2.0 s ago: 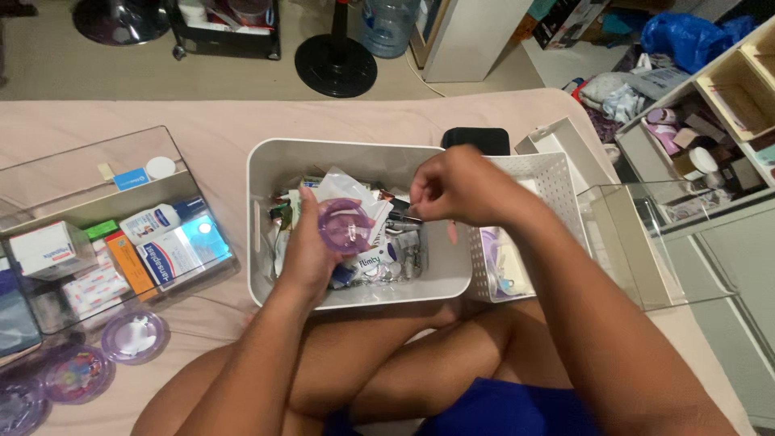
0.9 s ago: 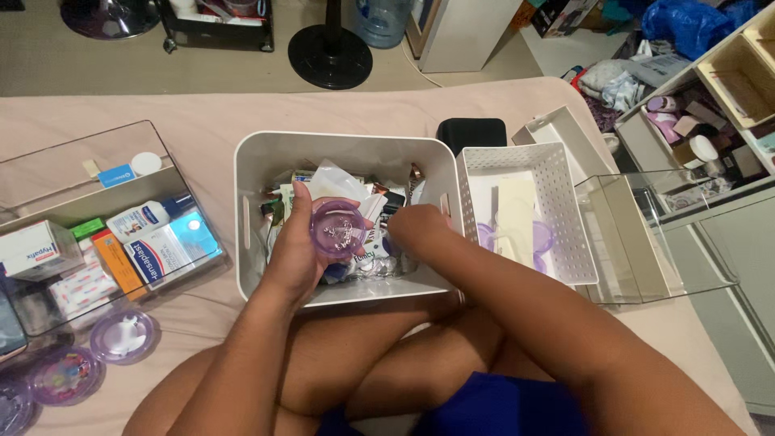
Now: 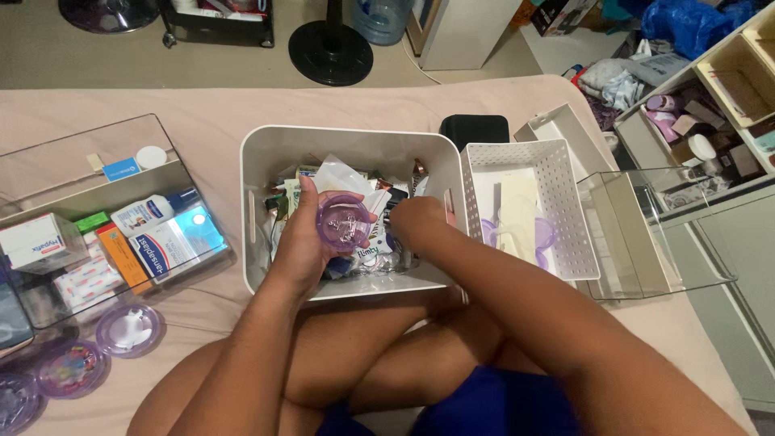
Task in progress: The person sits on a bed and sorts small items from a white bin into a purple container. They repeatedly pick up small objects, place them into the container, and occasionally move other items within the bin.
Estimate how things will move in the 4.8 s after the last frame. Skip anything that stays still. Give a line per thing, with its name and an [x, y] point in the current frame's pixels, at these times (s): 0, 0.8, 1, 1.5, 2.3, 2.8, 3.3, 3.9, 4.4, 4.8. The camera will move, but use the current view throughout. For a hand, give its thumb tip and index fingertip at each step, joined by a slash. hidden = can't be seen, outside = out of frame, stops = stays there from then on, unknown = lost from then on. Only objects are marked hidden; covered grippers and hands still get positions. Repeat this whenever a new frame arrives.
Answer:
round purple container of pins: [344, 224] [348, 229] [349, 229] [357, 231] [364, 241] [367, 242] [366, 241] [362, 233] [361, 235] [356, 230]
left hand: [299, 176]/[360, 198] [306, 183]/[364, 206] [305, 183]/[366, 204] [320, 187]/[374, 209] [325, 192]/[380, 217] [329, 194]/[380, 220] [328, 192]/[377, 217] [318, 188]/[372, 210] stops
right hand: [408, 233]/[409, 229] [352, 221]/[350, 212] [360, 215]/[354, 208] [359, 259]/[354, 238] [376, 261]/[371, 246] [369, 258]/[371, 240] [373, 253]/[372, 234] [372, 246]/[371, 232] [373, 247]/[369, 223] [359, 258]/[369, 221]

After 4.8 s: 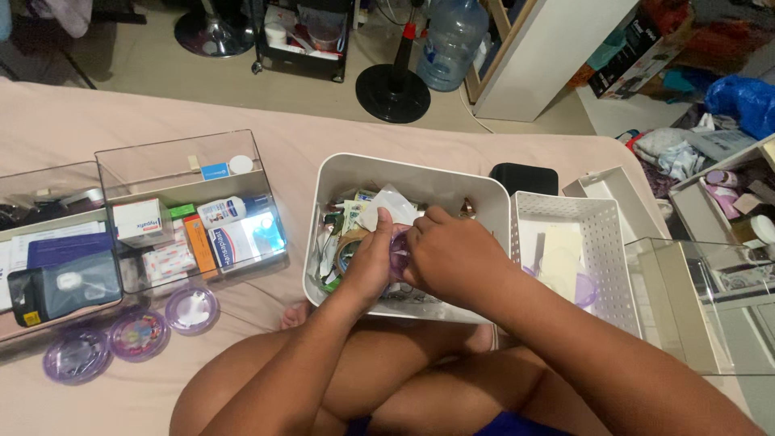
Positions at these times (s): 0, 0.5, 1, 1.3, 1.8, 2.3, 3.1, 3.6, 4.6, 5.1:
round purple container of pins: [406, 253] [407, 254] [409, 252] [408, 254] [410, 254] [409, 254] [403, 259] [403, 258] [368, 239] [368, 238]
left hand: [379, 210]/[419, 235] [382, 212]/[422, 235] [379, 210]/[425, 234] [379, 210]/[423, 233] [379, 207]/[425, 236] [391, 210]/[427, 235] [391, 211]/[424, 234] [387, 213]/[422, 238] [335, 198]/[381, 217] [336, 197]/[382, 215]
right hand: [408, 278]/[422, 246] [413, 276]/[425, 259] [415, 275]/[427, 255] [418, 273]/[402, 248] [428, 255]/[422, 246] [430, 250]/[428, 238] [411, 252]/[416, 245] [408, 251]/[411, 246] [469, 250]/[466, 241] [458, 261]/[447, 256]

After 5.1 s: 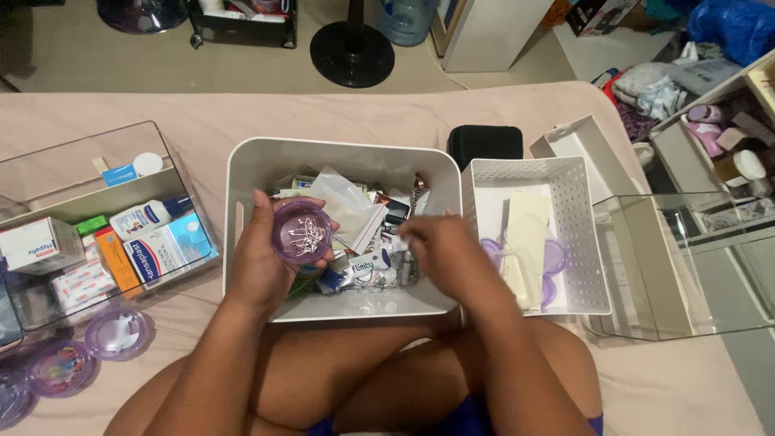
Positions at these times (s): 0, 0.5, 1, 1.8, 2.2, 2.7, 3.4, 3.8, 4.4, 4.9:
round purple container of pins: [302, 233] [308, 230] [312, 239] [350, 239] [339, 241] [328, 235] [327, 240] [330, 243] [320, 236] [323, 238]
left hand: [252, 192]/[318, 204] [261, 188]/[325, 205] [278, 202]/[324, 217] [312, 198]/[361, 216] [300, 202]/[351, 217] [287, 197]/[340, 211] [288, 201]/[337, 218] [291, 201]/[341, 218] [278, 200]/[340, 214] [279, 202]/[339, 215]
right hand: [412, 242]/[401, 237] [399, 261]/[401, 249] [401, 257]/[400, 247] [396, 238]/[393, 233] [397, 223]/[393, 217] [400, 269]/[398, 259] [406, 277]/[403, 272] [403, 251]/[399, 247] [399, 240]/[398, 239] [390, 281]/[398, 269]

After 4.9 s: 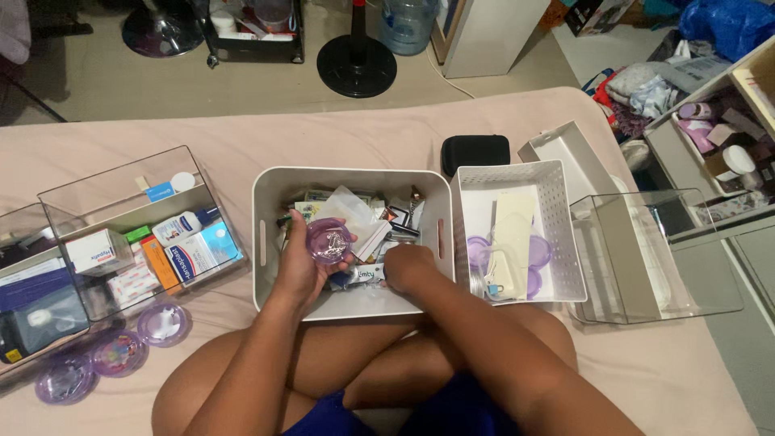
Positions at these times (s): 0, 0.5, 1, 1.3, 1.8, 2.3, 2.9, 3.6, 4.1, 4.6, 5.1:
round purple container of pins: [329, 241] [335, 246] [346, 252] [347, 255] [350, 252] [342, 252] [339, 251] [340, 251] [342, 253] stops
left hand: [292, 211]/[343, 221] [300, 214]/[347, 225] [314, 217]/[356, 231] [317, 220]/[361, 234] [315, 218]/[363, 233] [305, 219]/[355, 231] [306, 217]/[351, 231] [307, 217]/[355, 225] [308, 217]/[357, 228] stops
right hand: [391, 279]/[398, 268] [402, 271]/[402, 265] [374, 233]/[376, 238] [350, 252]/[349, 245] [368, 222]/[364, 216] [409, 265]/[408, 264] [399, 260]/[399, 255] [351, 249]/[346, 226] [390, 216]/[392, 210] [342, 262]/[344, 251] [361, 238]/[358, 232]

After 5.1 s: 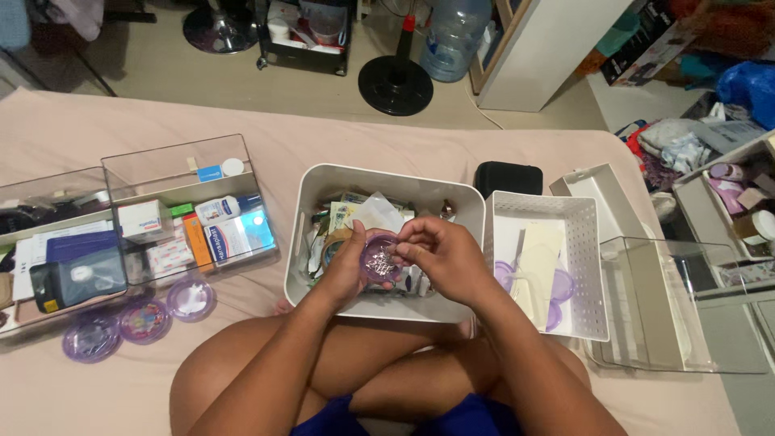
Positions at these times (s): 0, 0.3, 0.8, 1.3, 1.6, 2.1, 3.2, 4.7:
round purple container of pins: [383, 260] [382, 264] [383, 266] [392, 264] [383, 260] [375, 252] [357, 244] [366, 249]
small dark hair clip: hidden hidden [412, 234] [417, 228] [465, 246] [532, 273] hidden hidden
left hand: [353, 221]/[397, 240] [359, 223]/[398, 240] [360, 227]/[401, 241] [369, 230]/[408, 230] [364, 227]/[400, 230] [353, 215]/[393, 224] [322, 211]/[372, 217] [338, 214]/[382, 224]
right hand: [403, 246]/[400, 240] [416, 233]/[413, 223] [414, 244]/[419, 239] [413, 243]/[418, 232] [457, 239]/[452, 233] [542, 281]/[542, 276] [433, 288]/[432, 274] [428, 277]/[428, 271]

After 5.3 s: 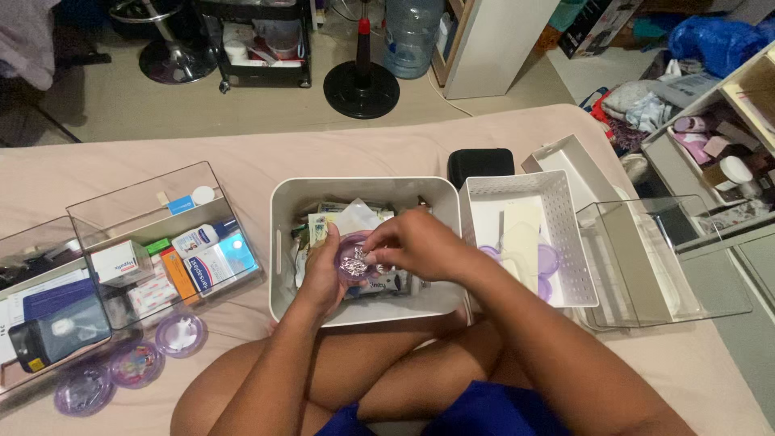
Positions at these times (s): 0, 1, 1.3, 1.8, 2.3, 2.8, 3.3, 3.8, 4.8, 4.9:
small clear bottle: hidden [408, 264] [402, 225] [396, 220] stops
left hand: [326, 225]/[370, 235] [318, 223]/[365, 232] stops
right hand: [375, 260]/[370, 250] [404, 260]/[412, 257] [403, 231]/[412, 233] [411, 258]/[411, 257] [415, 274]/[414, 270] [412, 271]/[412, 267] [412, 270]/[411, 267] [417, 266]/[416, 260] [408, 276]/[407, 273] [408, 276]/[408, 272]

